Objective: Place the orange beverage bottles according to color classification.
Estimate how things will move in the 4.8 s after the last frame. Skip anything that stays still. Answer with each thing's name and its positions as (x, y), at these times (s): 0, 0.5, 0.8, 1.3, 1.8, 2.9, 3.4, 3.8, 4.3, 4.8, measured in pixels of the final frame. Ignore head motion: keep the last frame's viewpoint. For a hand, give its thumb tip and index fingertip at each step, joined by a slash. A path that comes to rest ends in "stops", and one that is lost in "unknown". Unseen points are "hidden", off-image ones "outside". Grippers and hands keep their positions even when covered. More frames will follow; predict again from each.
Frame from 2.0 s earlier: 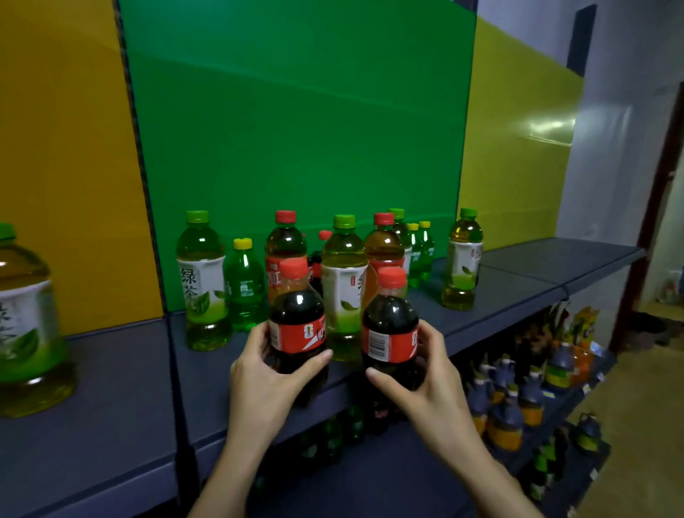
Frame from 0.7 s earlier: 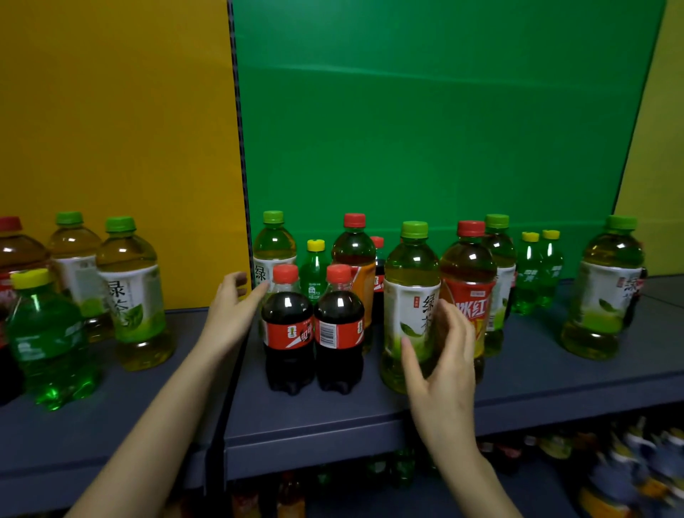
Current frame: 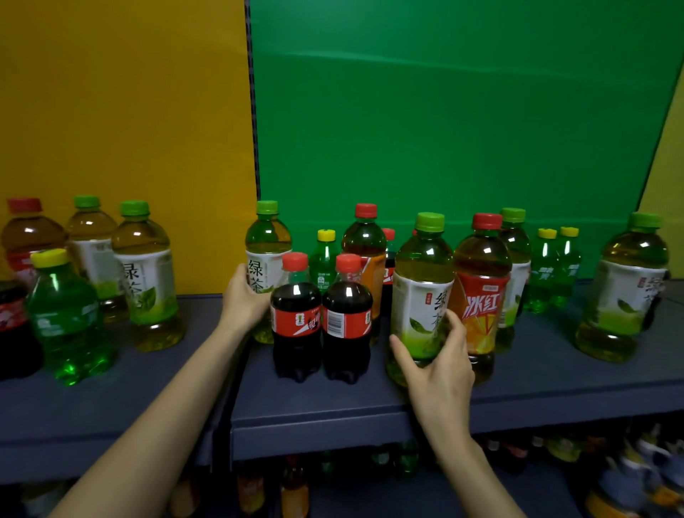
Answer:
green tea bottle: (267, 270) (198, 277) (91, 346) outside outside outside stops
green tea bottle: (421, 301) (424, 293) (347, 301) (140, 310) (163, 306) (168, 294) stops
small cola bottle: (11, 320) (11, 320) (11, 320) (11, 320) (11, 320) (11, 320) outside (39, 314) (35, 312) outside
left hand: (284, 287)/(267, 269) (249, 299)/(192, 267) (163, 370)/(101, 329) outside (3, 354)/outside outside outside outside outside outside
right hand: (392, 338)/(438, 305) (388, 348)/(435, 295) (307, 377)/(362, 307) (87, 376)/(153, 311) (117, 350)/(179, 304) outside outside outside/(31, 281) outside/(30, 282) outside

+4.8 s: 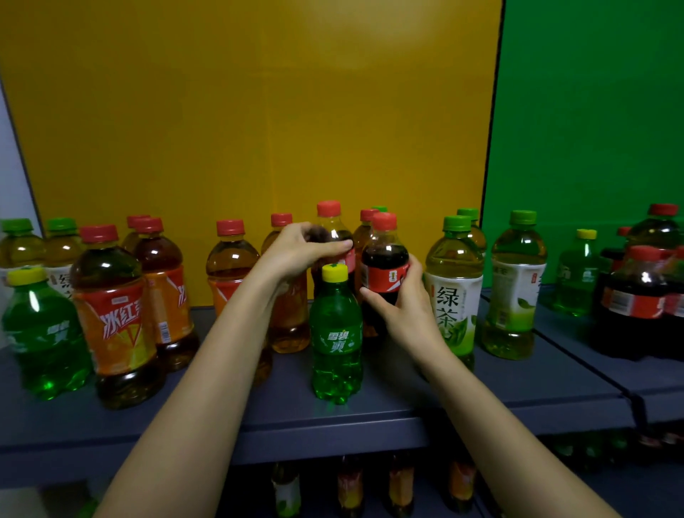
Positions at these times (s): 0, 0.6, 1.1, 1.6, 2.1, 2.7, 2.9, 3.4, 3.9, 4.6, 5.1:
small cola bottle: (332, 251) (356, 167) outside outside outside outside outside outside stops
small cola bottle: (384, 273) (440, 219) outside outside outside outside outside outside stops
orange iced tea bottle: (656, 240) (656, 240) (656, 240) (656, 240) (656, 240) (656, 240) (656, 240) (656, 240) (661, 267) outside outside
left hand: (351, 242)/(339, 237) (390, 138)/(363, 132) outside outside outside outside outside outside/(629, 220) outside/(644, 240) outside outside
right hand: (360, 288)/(397, 245) (404, 242)/(452, 189) outside outside outside outside outside outside outside outside outside

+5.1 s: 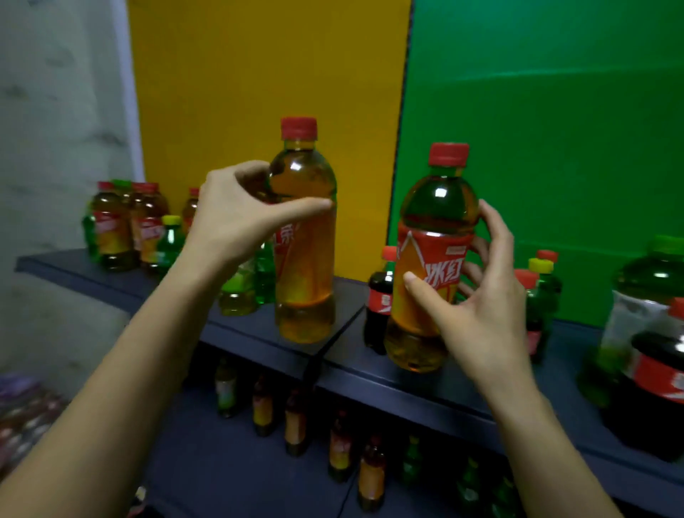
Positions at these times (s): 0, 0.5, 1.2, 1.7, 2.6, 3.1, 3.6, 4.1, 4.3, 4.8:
green tea bottle: (237, 283) (237, 283) (237, 283) (237, 283) (237, 283) (241, 256) (261, 263) (207, 248) (155, 246) (46, 241)
green tea bottle: (305, 257) (305, 257) (305, 257) (305, 257) (305, 257) (299, 259) (303, 265) (239, 261) (180, 255) (78, 235)
orange iced tea bottle: (302, 231) (106, 271) (116, 238) (155, 236) (177, 234) stops
orange iced tea bottle: (431, 258) (235, 272) (190, 252) (200, 245) (227, 248) stops
left hand: (337, 203)/(315, 177) (113, 250)/(121, 224) (122, 224)/(124, 206) (154, 220)/(164, 205) (175, 221)/(162, 198) (210, 262)/(215, 234) (246, 283)/(243, 253) (191, 271)/(190, 241) (141, 269)/(140, 243) (46, 262)/(37, 240)
right hand: (398, 277)/(472, 195) (201, 281)/(254, 221) (164, 256)/(200, 215) (173, 244)/(211, 219) (178, 269)/(189, 245) (276, 267)/(321, 246) (278, 278)/(305, 271) (214, 276)/(243, 263) (145, 267)/(196, 255) (51, 249)/(91, 236)

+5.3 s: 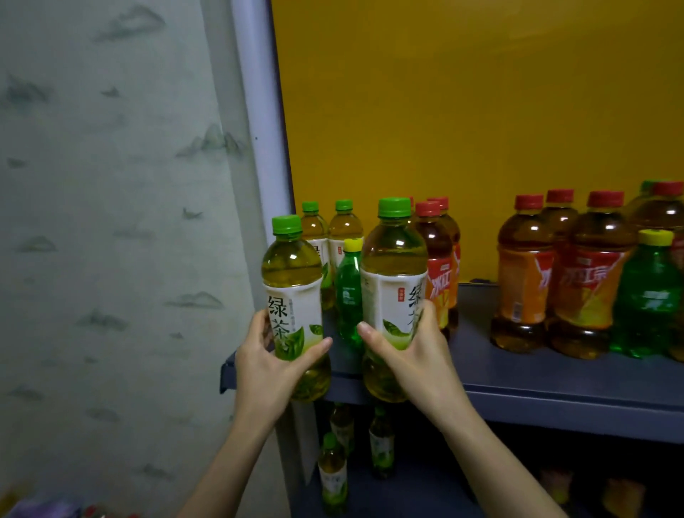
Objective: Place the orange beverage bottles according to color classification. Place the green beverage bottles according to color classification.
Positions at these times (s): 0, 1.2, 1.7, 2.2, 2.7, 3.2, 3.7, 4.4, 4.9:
green tea bottle: (295, 308) (282, 270) (277, 268) (277, 268) (277, 268) (277, 268) (277, 268) hidden hidden
green tea bottle: (392, 299) (307, 277) (306, 276) (306, 276) (306, 276) (306, 276) (306, 276) hidden hidden
small green Sprite bottle: (352, 294) (352, 294) (352, 294) (358, 286) (363, 287) (348, 309) (346, 318) outside hidden
small green Sprite bottle: hidden (387, 280) (387, 280) (391, 279) (395, 280) (385, 285) (438, 317) hidden hidden
left hand: (333, 346)/(296, 308) (294, 295)/(281, 270) (288, 302)/(295, 289) (375, 308)/(333, 270) (379, 304)/(340, 279) (368, 330)/(329, 294) (372, 357)/(340, 304) unknown
right hand: (359, 327)/(390, 294) (295, 303)/(326, 273) (367, 303)/(380, 271) (386, 294)/(408, 256) (387, 296)/(409, 269) (366, 310)/(398, 286) (405, 351)/(441, 315) unknown

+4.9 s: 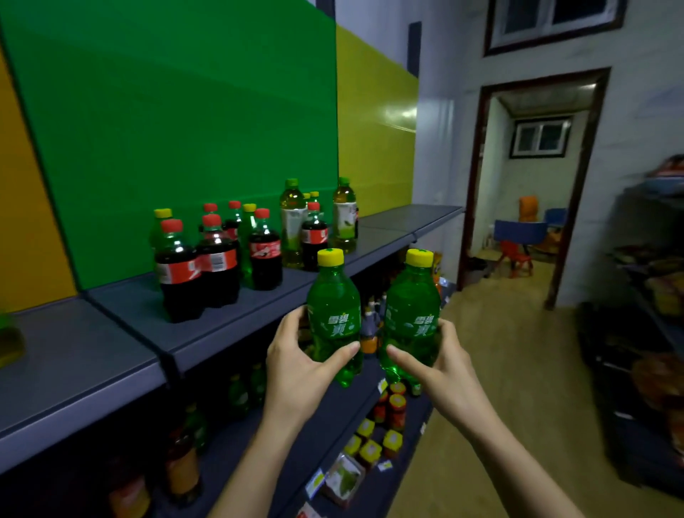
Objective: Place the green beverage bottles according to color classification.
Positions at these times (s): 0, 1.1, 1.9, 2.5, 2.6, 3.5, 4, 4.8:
small green Sprite bottle: (335, 317) (370, 223) (359, 218) stops
small green Sprite bottle: (411, 317) (394, 214) (368, 216) stops
small cola bottle: hidden (294, 224) (294, 224) (294, 224) (294, 224) (288, 227) (287, 212) (321, 135)
small cola bottle: hidden (352, 201) (352, 201) (352, 201) (352, 201) (346, 207) (343, 198) (362, 138)
left hand: (358, 345)/(325, 303) (384, 229)/(360, 217) (368, 224)/(346, 212) (332, 179)/(333, 178) (317, 183)/(307, 179) (303, 216)/(288, 211) (305, 201)/(289, 197) (352, 136)/(329, 119)
right hand: (387, 348)/(414, 312) (388, 227)/(393, 216) (365, 229)/(367, 221) (356, 178)/(351, 176) (350, 183)/(344, 182) (353, 210)/(339, 208) (346, 197)/(340, 189) (363, 129)/(363, 124)

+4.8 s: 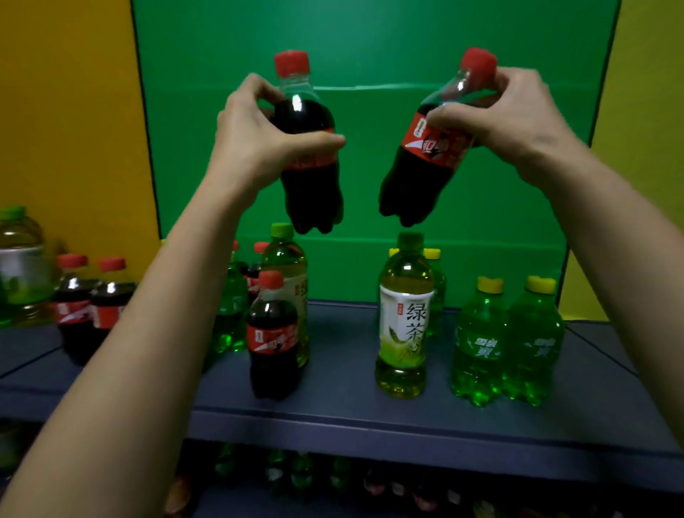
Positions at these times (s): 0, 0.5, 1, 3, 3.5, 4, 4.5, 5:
small cola bottle: (306, 144) (101, 190) (91, 292) (138, 329) stops
small cola bottle: (436, 139) (217, 184) (183, 289) (187, 322) stops
small green Sprite bottle: (175, 273) (175, 273) (175, 273) (175, 273) (163, 262) (149, 250) (120, 180) (167, 177)
small green Sprite bottle: (230, 310) (230, 310) (230, 310) (230, 310) (230, 290) (229, 272) (222, 200) (273, 195)
left hand: (346, 138)/(288, 106) (122, 185)/(103, 148) (101, 289)/(89, 252) unknown
right hand: (423, 114)/(443, 100) (185, 155)/(230, 142) (145, 267)/(199, 227) (208, 283)/(206, 283) unknown

